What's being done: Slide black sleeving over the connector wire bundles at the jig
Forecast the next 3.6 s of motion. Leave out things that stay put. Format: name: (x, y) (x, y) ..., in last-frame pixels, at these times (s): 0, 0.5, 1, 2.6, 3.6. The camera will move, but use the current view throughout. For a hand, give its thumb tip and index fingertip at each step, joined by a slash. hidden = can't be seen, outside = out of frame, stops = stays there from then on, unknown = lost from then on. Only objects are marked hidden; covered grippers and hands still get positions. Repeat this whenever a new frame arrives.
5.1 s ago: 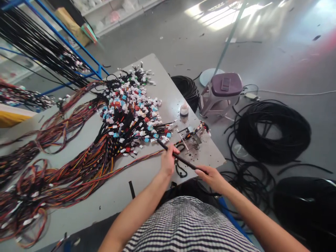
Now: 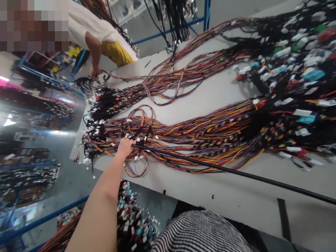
multicolored wire harness with connectors: (210, 166) (261, 180) (326, 178) outside hidden
black sleeving tube: (231, 171) (245, 175) (332, 180) outside hidden

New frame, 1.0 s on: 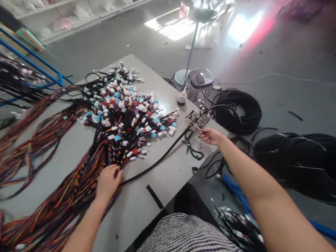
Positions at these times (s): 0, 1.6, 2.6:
multicolored wire harness with connectors: (150, 168) (188, 133) hidden
black sleeving tube: (152, 167) (183, 144) hidden
black scissors: (192, 148) (192, 148) (201, 151)
L-shaped metal pin: (195, 124) (184, 157) (184, 157)
left hand: (120, 172)/(120, 171) (192, 119)/(191, 128) unknown
right hand: (202, 129)/(201, 133) (211, 88)/(210, 99) (204, 154)/(204, 150)

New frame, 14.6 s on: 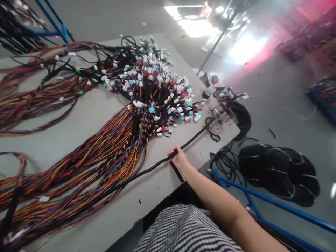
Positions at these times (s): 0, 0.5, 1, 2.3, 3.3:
multicolored wire harness with connectors: (155, 166) (158, 161) (184, 148) (202, 133) (199, 135)
black sleeving tube: (147, 170) (149, 166) (180, 150) (202, 140) (205, 142)
black scissors: (212, 131) (212, 131) (212, 131) (212, 131) (221, 137)
L-shaped metal pin: (217, 112) (217, 112) (222, 114) (209, 137) (209, 137)
right hand: (179, 142)/(179, 148) (182, 141)/(181, 149) (228, 118)/(229, 121) (230, 109)/(230, 111) (226, 138)/(227, 141)

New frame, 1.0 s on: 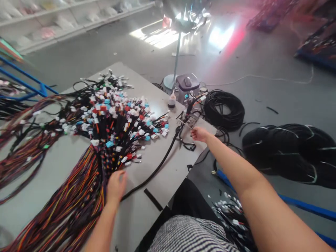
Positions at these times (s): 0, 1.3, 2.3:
multicolored wire harness with connectors: (153, 174) (172, 150) (172, 152)
black sleeving tube: (150, 178) (171, 160) (174, 161)
black scissors: (186, 143) (186, 143) (196, 146)
L-shaped metal pin: (185, 125) (180, 152) (180, 152)
right hand: (192, 127)/(193, 131) (190, 119)/(192, 120) (197, 147)/(201, 150)

